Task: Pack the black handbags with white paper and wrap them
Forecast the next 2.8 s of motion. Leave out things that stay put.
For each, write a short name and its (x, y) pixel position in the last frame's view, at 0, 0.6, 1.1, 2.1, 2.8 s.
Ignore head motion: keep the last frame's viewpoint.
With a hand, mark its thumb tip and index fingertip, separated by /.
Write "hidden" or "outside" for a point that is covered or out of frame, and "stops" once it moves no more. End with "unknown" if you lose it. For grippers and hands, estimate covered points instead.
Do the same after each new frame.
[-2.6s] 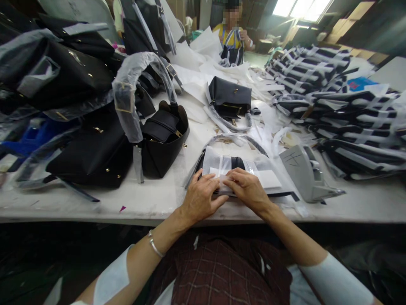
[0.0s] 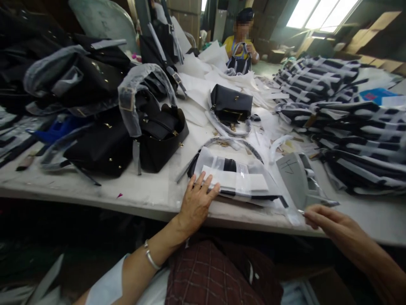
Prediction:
black handbag wrapped in white paper: (231, 176) (213, 169) (212, 167) (234, 170) (243, 201)
strip of clear tape: hidden (205, 173) (209, 168) (218, 177) (218, 177)
left hand: (207, 195)/(219, 186) (209, 196)/(218, 184) (208, 195)/(218, 184) (216, 169)/(214, 157) (198, 163)/(195, 161)

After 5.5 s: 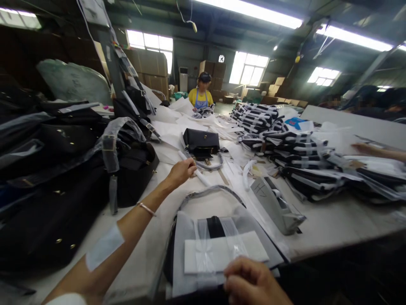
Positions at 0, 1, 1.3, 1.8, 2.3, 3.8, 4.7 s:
black handbag wrapped in white paper: (219, 247) (219, 247) (219, 247) (219, 247) (202, 240) (187, 240) (192, 245)
brown hang tag with string: (192, 172) (214, 218) (226, 244) (201, 255) (204, 225) (189, 218) (175, 214)
left hand: (196, 169)/(196, 173) (238, 249)/(229, 252) (235, 250)/(229, 256) (204, 230)/(208, 228) (178, 207)/(184, 208) (171, 202)/(169, 210) (169, 213)/(170, 207)

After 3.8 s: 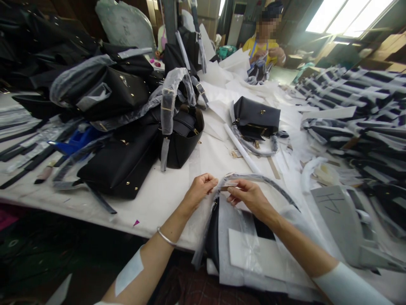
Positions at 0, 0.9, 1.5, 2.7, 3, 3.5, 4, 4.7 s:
black handbag wrapped in white paper: (263, 250) (261, 253) (262, 250) (257, 241) (257, 238) (256, 229) (281, 220) (260, 223)
brown hang tag with string: (232, 199) (216, 188) (193, 187) (199, 186) stops
white foam tube: (241, 149) (241, 149) (241, 149) (239, 142) (247, 139) (237, 157) stops
left hand: (219, 179)/(214, 185) (214, 188)/(214, 182) (187, 185)/(189, 184) (228, 183)/(229, 175) (223, 178)/(230, 176) (222, 178)/(230, 176) (222, 178)/(230, 176) (224, 176)/(229, 172)
right hand: (228, 188)/(228, 189) (216, 184)/(217, 186) (221, 184)/(217, 182) (252, 161)/(253, 155) (269, 154)/(267, 149) (270, 152)/(267, 155) (282, 137)/(279, 130) (292, 139)/(291, 139)

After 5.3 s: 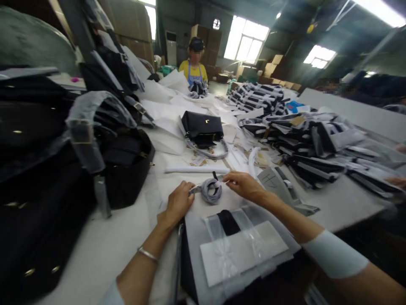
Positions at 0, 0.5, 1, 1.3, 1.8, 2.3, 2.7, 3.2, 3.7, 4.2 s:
black handbag wrapped in white paper: (233, 241) (233, 245) (231, 247) (231, 246) (232, 246) (231, 244) (232, 240) (228, 234) stops
white foam tube: (197, 169) (197, 169) (197, 169) (197, 169) (197, 169) (197, 169) (189, 168) (185, 158) stops
coiled strap in plastic wrap: (211, 191) (211, 190) (206, 202) (205, 200) stops
left hand: (190, 195)/(194, 190) (191, 195)/(194, 190) (188, 194)/(194, 186) (186, 195)/(194, 187) (199, 191)/(196, 186) stops
right hand: (227, 184)/(221, 184) (212, 184)/(217, 178) (206, 193)/(199, 188) (204, 193)/(197, 182) (202, 189)/(201, 185) (206, 189)/(205, 186) (209, 170)/(207, 165) (215, 154)/(214, 155) (243, 165)/(245, 162) (229, 166)/(231, 165)

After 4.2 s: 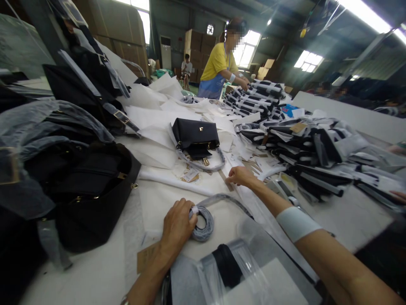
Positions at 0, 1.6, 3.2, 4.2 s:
black handbag wrapped in white paper: (232, 275) (235, 287) (235, 290) (231, 304)
coiled strap in plastic wrap: (202, 224) (202, 224) (205, 229) (200, 233)
brown adhesive paper strip: (226, 180) (223, 178) (198, 187) (208, 194)
left hand: (192, 212)/(194, 211) (193, 213)/(194, 211) (206, 207)/(202, 198) (207, 215)/(210, 208)
right hand: (228, 180)/(230, 178) (225, 185)/(228, 184) (199, 215)/(200, 207) (203, 204)/(204, 194)

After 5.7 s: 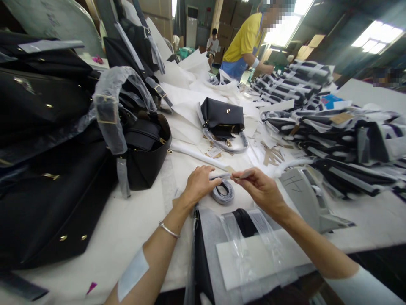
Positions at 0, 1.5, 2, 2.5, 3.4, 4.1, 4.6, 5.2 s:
coiled strap in plastic wrap: (223, 191) (225, 188) (224, 189) (226, 194) (228, 198) stops
brown adhesive paper strip: (231, 171) (232, 190) (218, 174) (224, 190) (222, 177) (224, 177) (225, 183) (227, 185)
left hand: (219, 179)/(216, 172) (218, 169)/(218, 175) (221, 170)/(220, 180) unknown
right hand: (238, 180)/(237, 177) (227, 180)/(223, 180) (225, 184)/(219, 182) (227, 186)/(222, 186) (224, 187)/(224, 188) (228, 179)/(228, 181) (229, 180)/(228, 182) (231, 184)/(226, 186)

